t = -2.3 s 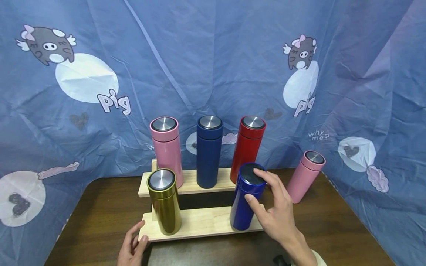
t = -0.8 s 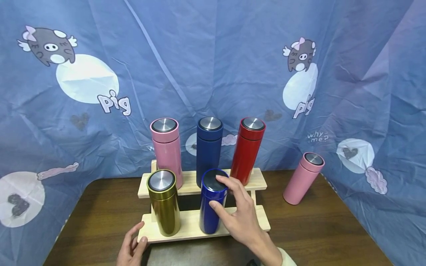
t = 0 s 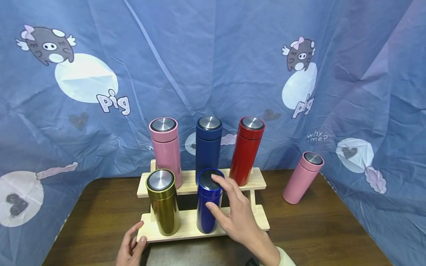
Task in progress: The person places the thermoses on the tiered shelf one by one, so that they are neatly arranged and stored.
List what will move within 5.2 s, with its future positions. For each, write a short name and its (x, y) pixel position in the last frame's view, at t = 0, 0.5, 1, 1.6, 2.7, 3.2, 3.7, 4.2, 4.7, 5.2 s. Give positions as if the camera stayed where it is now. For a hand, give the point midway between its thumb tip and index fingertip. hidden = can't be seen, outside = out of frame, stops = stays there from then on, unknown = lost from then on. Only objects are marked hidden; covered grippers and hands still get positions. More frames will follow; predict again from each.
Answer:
right hand: (208, 186) (207, 186) (209, 186) (227, 177) (274, 160) (295, 156) (313, 154) (312, 154) (307, 156) (303, 159)

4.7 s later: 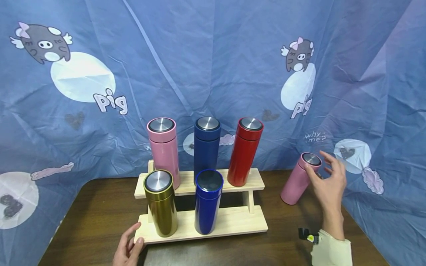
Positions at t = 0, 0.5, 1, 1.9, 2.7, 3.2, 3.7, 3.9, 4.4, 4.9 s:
pink thermos with steel top: (301, 179) (301, 179) (301, 178) (302, 180) (308, 176) (299, 183) (283, 192) (276, 194) (259, 199) (252, 199)
right hand: (306, 157) (301, 159) (300, 161) (301, 162) (310, 159) (301, 166) (284, 176) (277, 178) (259, 184) (252, 186)

